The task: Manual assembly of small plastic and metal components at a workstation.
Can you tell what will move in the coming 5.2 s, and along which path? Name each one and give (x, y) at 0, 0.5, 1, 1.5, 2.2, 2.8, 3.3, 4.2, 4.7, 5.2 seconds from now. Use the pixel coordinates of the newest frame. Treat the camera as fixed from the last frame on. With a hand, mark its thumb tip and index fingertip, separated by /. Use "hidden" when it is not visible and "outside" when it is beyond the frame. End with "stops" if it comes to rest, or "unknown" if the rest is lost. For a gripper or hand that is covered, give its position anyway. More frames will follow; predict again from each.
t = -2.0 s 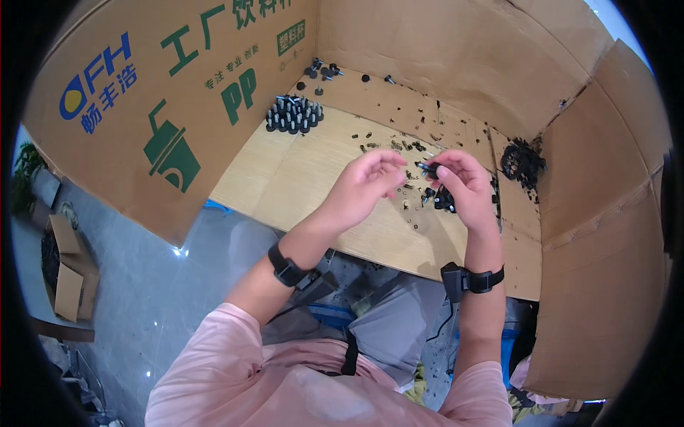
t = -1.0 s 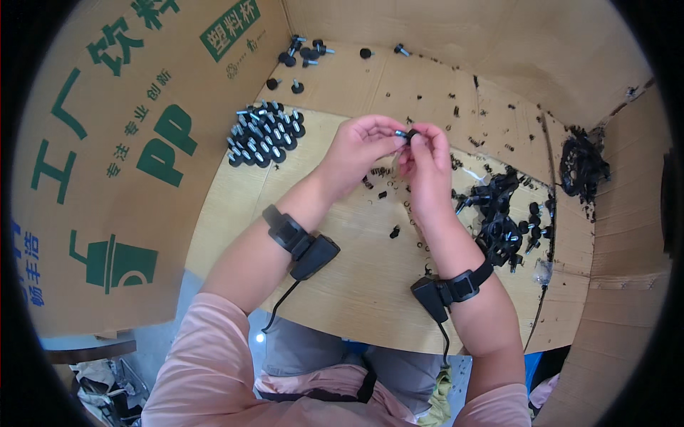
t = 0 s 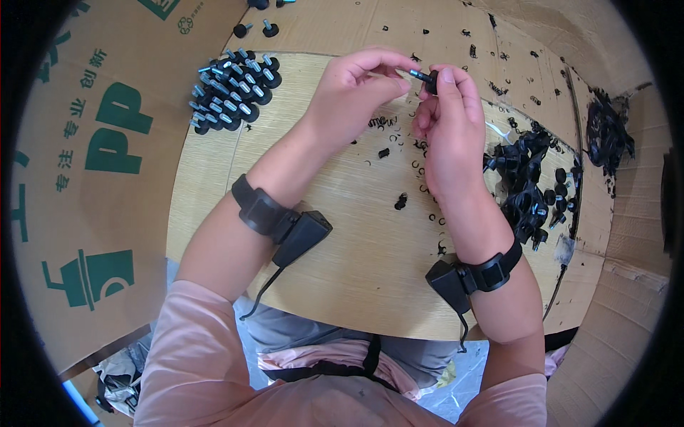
black-capped metal bolt: (426, 79) (421, 79) (424, 78) (430, 81) (421, 81) (418, 82) (414, 84) (409, 85) (420, 81) (417, 82)
left hand: (408, 83)/(417, 71) (407, 81)/(413, 81) (408, 85)/(412, 73) (408, 78)/(414, 74) (404, 73)/(413, 86) (404, 77)/(412, 89) (402, 82)/(407, 92) (408, 93)/(410, 89) (400, 70)/(413, 85) (401, 76)/(410, 91)
right hand: (449, 69)/(430, 70) (436, 72)/(427, 67) (427, 84)/(427, 65) (433, 84)/(437, 65) (429, 76)/(430, 68) (427, 74)/(426, 69) (420, 79)/(421, 73) (419, 79)/(420, 73) (433, 73)/(430, 70) (428, 74)/(424, 69)

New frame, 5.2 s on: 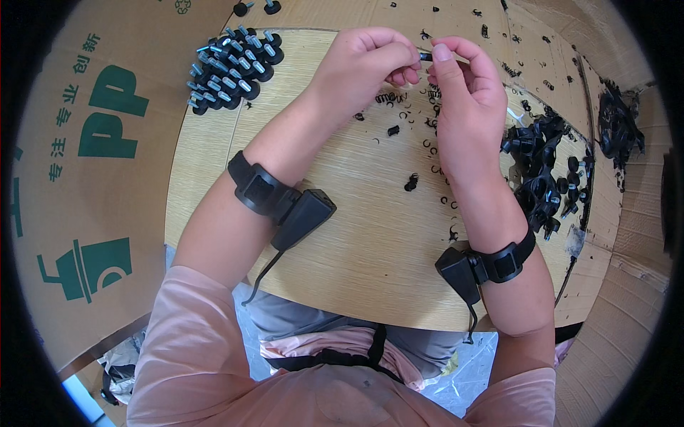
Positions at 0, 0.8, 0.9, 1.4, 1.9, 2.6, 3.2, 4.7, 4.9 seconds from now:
left hand: (411, 50)/(421, 66) (415, 60)/(418, 63) (417, 61)/(420, 63) (411, 49)/(422, 66) (411, 57)/(420, 65) (418, 62)/(422, 61) (415, 53)/(424, 67) (418, 64)/(420, 64) (413, 56)/(421, 58)
right hand: (441, 48)/(436, 44) (438, 50)/(429, 45) (442, 50)/(432, 45) (442, 49)/(433, 44) (434, 53)/(426, 46) (441, 51)/(433, 43) (445, 48)/(434, 46) (445, 61)/(436, 55) (447, 60)/(438, 50)

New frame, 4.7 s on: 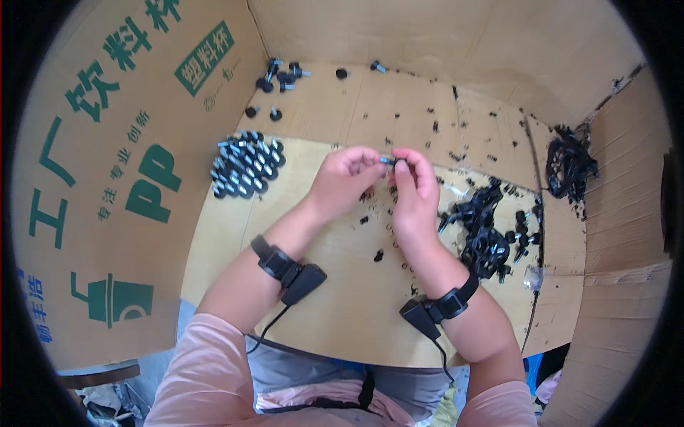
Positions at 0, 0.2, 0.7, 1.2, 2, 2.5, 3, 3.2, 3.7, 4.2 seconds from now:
black-capped metal bolt: (392, 162) (395, 162) (392, 160) (390, 163) (389, 163) (391, 162) (386, 160) (385, 161) (380, 160) (370, 168)
left hand: (381, 167)/(383, 166) (378, 161)/(384, 161) (376, 151)/(383, 175) (378, 159)/(382, 171) (383, 162)/(383, 169) (383, 164)/(387, 174) (380, 163)/(383, 163) (380, 161)/(381, 160) (370, 150)/(369, 153) (367, 147)/(368, 152)
right hand: (399, 164)/(393, 159) (402, 162)/(395, 154) (394, 167)/(393, 154) (391, 169)/(387, 160) (390, 162)/(386, 151) (395, 164)/(384, 154) (389, 161)/(387, 154) (391, 158)/(389, 155) (374, 165)/(377, 157) (379, 162)/(368, 173)

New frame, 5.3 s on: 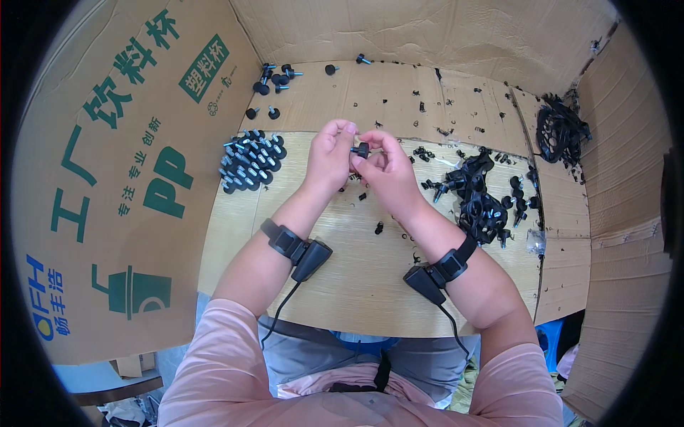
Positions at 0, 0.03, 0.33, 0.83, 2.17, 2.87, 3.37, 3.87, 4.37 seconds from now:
black-capped metal bolt: (361, 151) (361, 151) (360, 153) (371, 141) (376, 135) (379, 139) (384, 152) (425, 195) (472, 176)
thin plastic strand: hidden hidden hidden hidden (362, 128) (351, 122) (344, 137) (355, 186) (356, 174)
left hand: (351, 124)/(357, 131) (351, 124)/(357, 132) (353, 124)/(359, 131) (344, 124)/(352, 130) (343, 122)/(353, 125) (307, 114)/(318, 116) (282, 119)/(295, 120) (261, 160)/(269, 162) (242, 159)/(249, 161)
right hand: (358, 153)/(363, 139) (357, 155)/(361, 140) (363, 149)/(363, 155) (374, 138)/(375, 148) (380, 135)/(381, 145) (388, 136)/(388, 131) (383, 160)/(382, 146) (426, 202)/(420, 189) (475, 180)/(466, 165)

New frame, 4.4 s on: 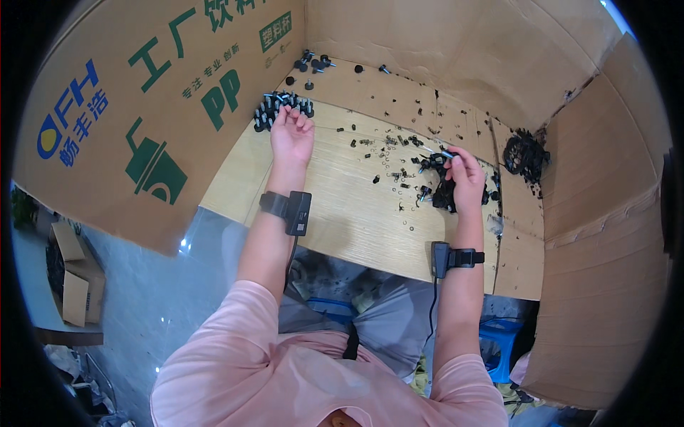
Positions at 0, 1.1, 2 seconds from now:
black-capped metal bolt: (450, 156) (403, 173) (401, 172)
left hand: (279, 107)/(287, 109) (400, 173)/(392, 176) (399, 171)/(389, 182)
right hand: (452, 158)/(447, 149) (405, 175)/(403, 162) (406, 173)/(395, 158)

